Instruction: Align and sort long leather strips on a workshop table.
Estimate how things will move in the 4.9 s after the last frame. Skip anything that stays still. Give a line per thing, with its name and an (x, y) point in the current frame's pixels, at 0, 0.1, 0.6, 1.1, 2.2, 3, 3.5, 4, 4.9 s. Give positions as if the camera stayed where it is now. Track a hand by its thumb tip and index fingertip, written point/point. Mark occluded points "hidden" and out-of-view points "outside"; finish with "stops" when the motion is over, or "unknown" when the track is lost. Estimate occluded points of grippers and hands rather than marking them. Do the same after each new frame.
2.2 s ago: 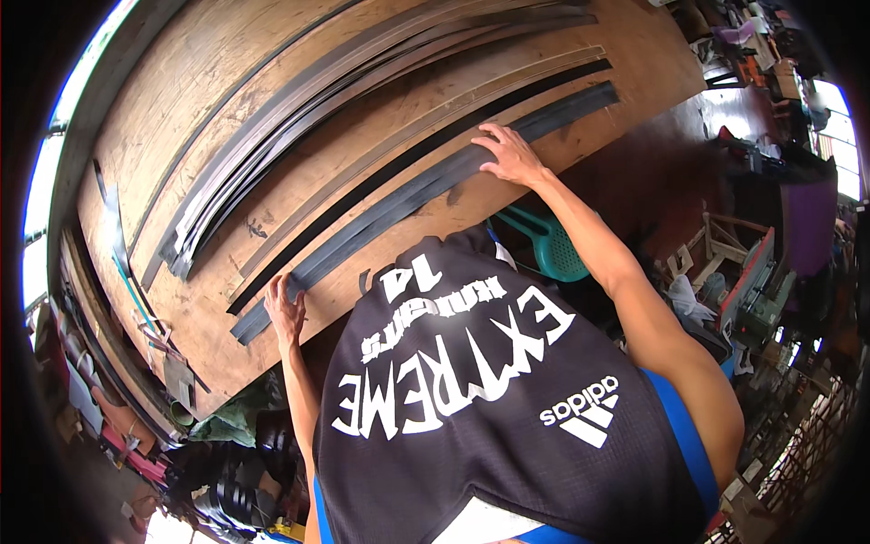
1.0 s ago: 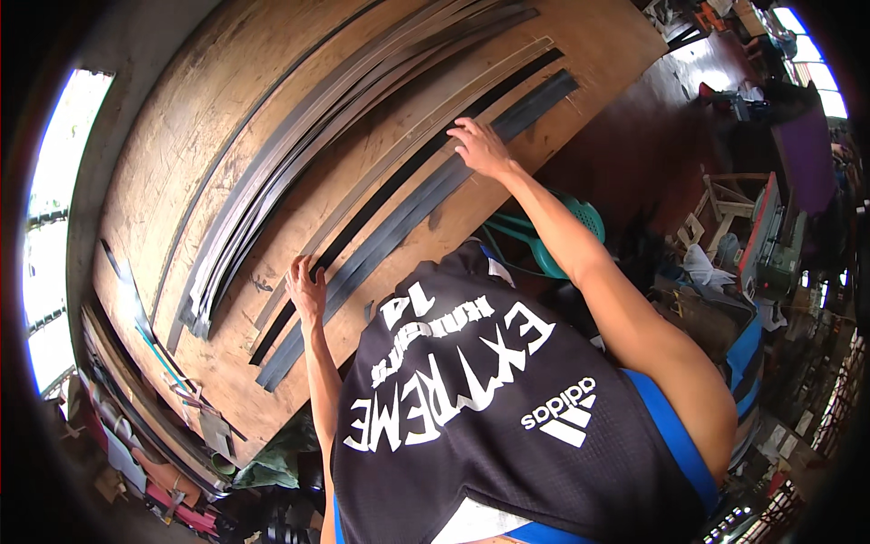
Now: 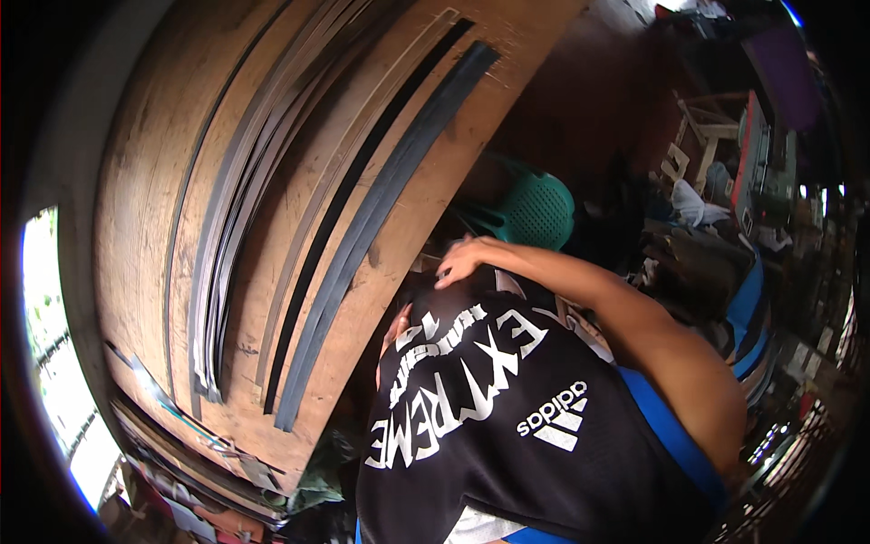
tan-edged brown leather strip: (324, 188) (324, 188) (324, 188) (324, 188) (324, 188) (324, 188) (324, 188) (346, 169) (422, 273)
right hand: (436, 280)/(444, 274) (454, 260)/(465, 246) (469, 303)/(459, 300) (475, 234)/(473, 229) (474, 126)/(470, 122) (477, 135)/(481, 129) (482, 112)/(468, 98) (440, 78)/(432, 67) (526, 112)/(525, 112)

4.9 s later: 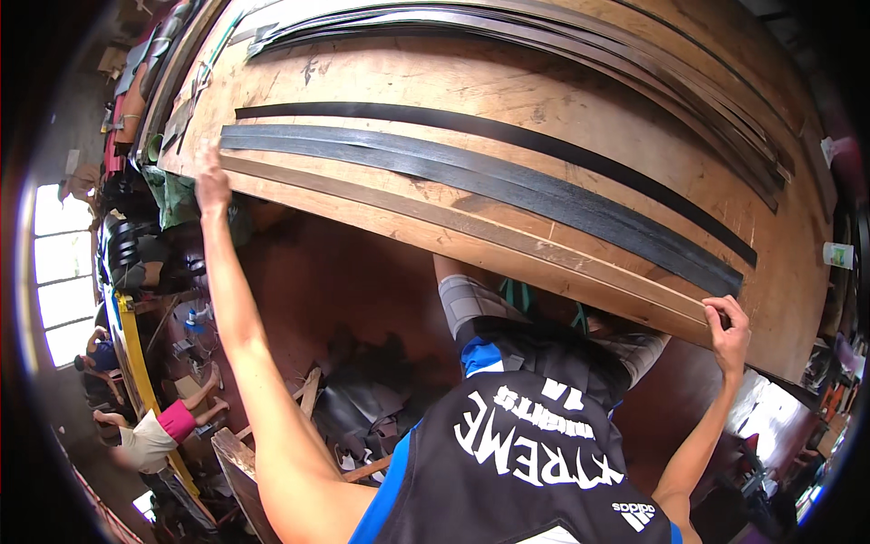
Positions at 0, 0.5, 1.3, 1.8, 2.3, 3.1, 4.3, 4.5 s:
tan-edged brown leather strip: (469, 224) (528, 238) stops
black leather strip with gray underside: (510, 133) (539, 139) (567, 127) (522, 173) (501, 172) (548, 170) (604, 170) (589, 162)
left hand: (216, 168)/(218, 137) (424, 113)/(428, 94) (364, 81)/(373, 74) (231, 111)/(243, 93) (230, 117)/(239, 99) (230, 114)/(236, 94) (457, 114)/(457, 81) (455, 115)/(454, 80)
right hand: (712, 309)/(710, 309) (700, 221)/(705, 206) (771, 236)/(770, 223) (770, 289)/(772, 260) (749, 297)/(741, 253) (742, 275)/(745, 241) (765, 275)/(766, 259) (767, 266)/(772, 252)

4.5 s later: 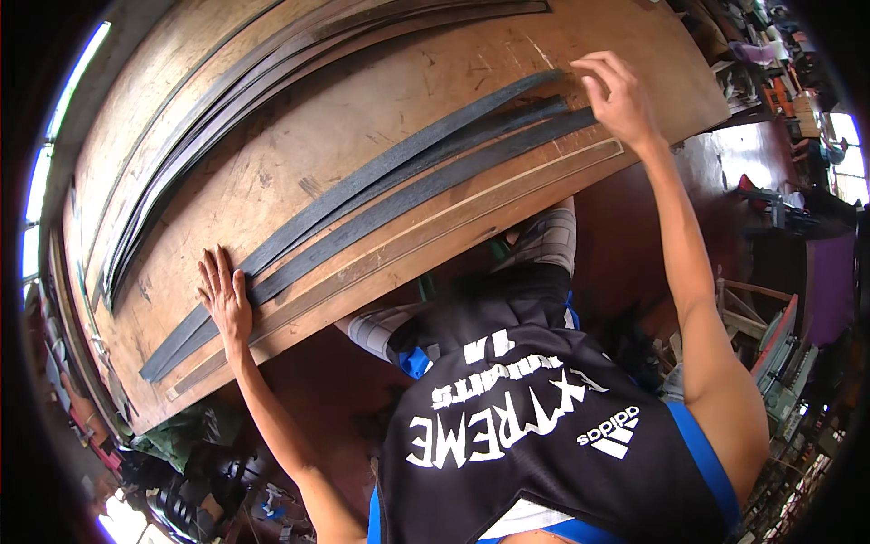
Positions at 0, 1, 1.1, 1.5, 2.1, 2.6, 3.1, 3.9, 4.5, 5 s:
tan-edged brown leather strip: (401, 246) (401, 246) (401, 246) (401, 246) (355, 222) stops
black leather strip with gray underside: (364, 175) (297, 216) (289, 206) (289, 171) (288, 178) (299, 164) (234, 213) (271, 318) (311, 305) (323, 316)
blue-gray leather strip: (377, 189) (337, 206) (329, 196) (326, 161) (300, 171) stops
blue-gray leather strip: (383, 212) (347, 223) (338, 212) (335, 176) (311, 192) stops
left hand: (236, 272)/(215, 249) (192, 323)/(176, 319) (184, 318)/(169, 314) (158, 304)/(145, 294) (191, 347)/(175, 348) (246, 212)/(230, 192) (186, 250)/(178, 237) (149, 434)/(136, 424) (267, 362)/(251, 348) (267, 375)/(252, 363)
right hand: (577, 86)/(568, 69) (458, 163)/(433, 130) (440, 152)/(415, 120) (431, 132)/(409, 97) (442, 221)/(413, 189) (436, 83)/(435, 70) (425, 104)/(396, 61) (564, 196)/(496, 169) (562, 213)/(525, 181) (538, 237)/(515, 192)

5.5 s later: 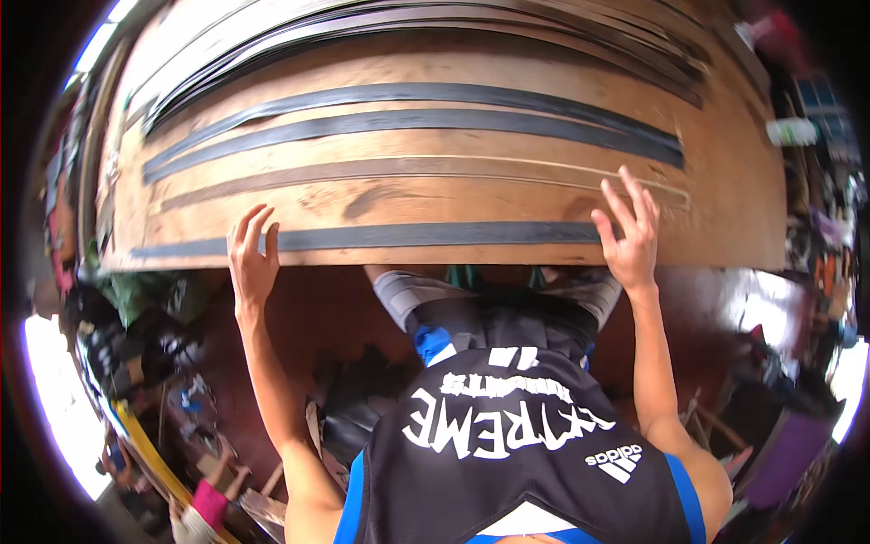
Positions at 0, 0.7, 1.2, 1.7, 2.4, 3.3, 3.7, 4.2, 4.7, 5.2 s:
tan-edged brown leather strip: (428, 166) (385, 162) (403, 162) stops
black leather strip with gray underside: (408, 235) (408, 235) (408, 235) (391, 221) (392, 221) (394, 212) (393, 212) (400, 211) (409, 195) (397, 191)
left hand: (273, 225)/(270, 208) (470, 175)/(488, 156) (482, 174)/(499, 157) (526, 210)/(542, 196) (522, 218)/(533, 206) (525, 216)/(533, 206) (523, 214)/(534, 203) (553, 216)/(567, 199) (601, 205)/(613, 175) (594, 174)/(610, 150)
right hand: (592, 219)/(604, 185) (647, 218)/(644, 203) (620, 223)/(623, 211) (606, 220)/(610, 215) (592, 228)/(596, 222) (595, 221)/(602, 213) (675, 242)/(679, 247) (621, 219)/(626, 207) (651, 192)/(646, 181) (642, 184)/(643, 163)

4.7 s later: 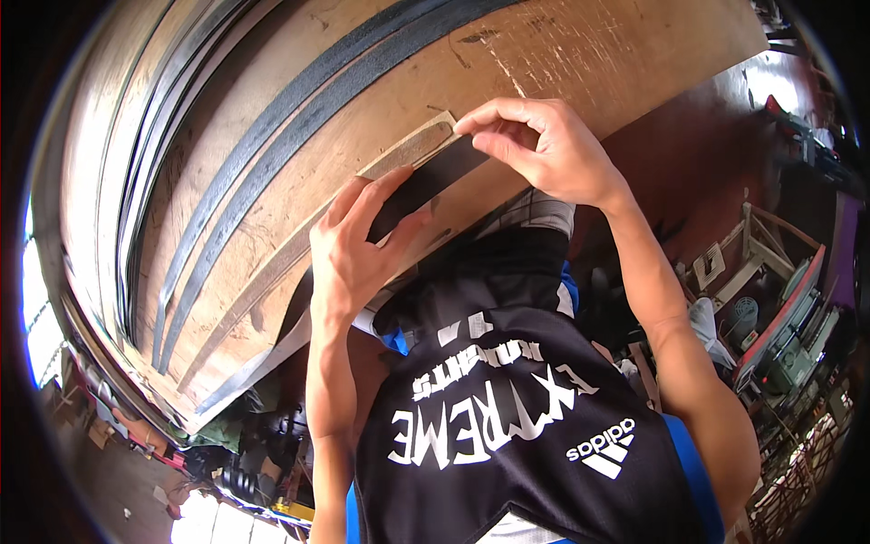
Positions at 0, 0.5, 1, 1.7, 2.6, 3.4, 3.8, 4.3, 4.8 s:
black leather strip with gray underside: (302, 292) (290, 301) (286, 299) (287, 302) (293, 306) (289, 301) (287, 298) (304, 301) (317, 302)
left hand: (423, 217)/(408, 171) (397, 177)/(387, 136) (396, 175)/(391, 131) (394, 178)/(388, 134) (396, 187)/(390, 143) unknown
right hand: (479, 140)/(465, 127) (468, 131)/(446, 104) (473, 125)/(446, 93) (474, 130)/(456, 101) (473, 133)/(463, 116) (486, 110)/(460, 91) (487, 102)/(464, 93) (466, 178)/(448, 126) (462, 193)/(450, 139)

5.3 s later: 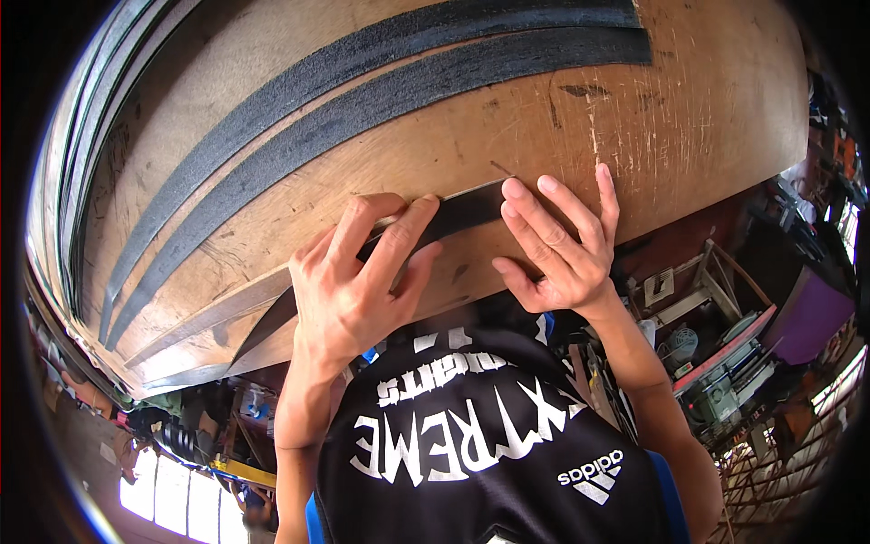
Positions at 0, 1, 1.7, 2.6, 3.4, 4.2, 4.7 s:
black leather strip with gray underside: (284, 310) (286, 325) (283, 345) (270, 362) (258, 344) (256, 329) (254, 331)
left hand: (418, 252)/(430, 203) (423, 252)/(430, 211) (429, 252)/(430, 219) (404, 298)/(407, 265) (370, 281)/(371, 247) (375, 283)/(374, 248) (376, 286)/(372, 252)
right hand: (501, 255)/(502, 206) (509, 248)/(502, 208) (485, 257)/(480, 199) (514, 239)/(503, 211) (528, 223)/(522, 203) (522, 225)/(512, 209) (501, 236)/(487, 222)

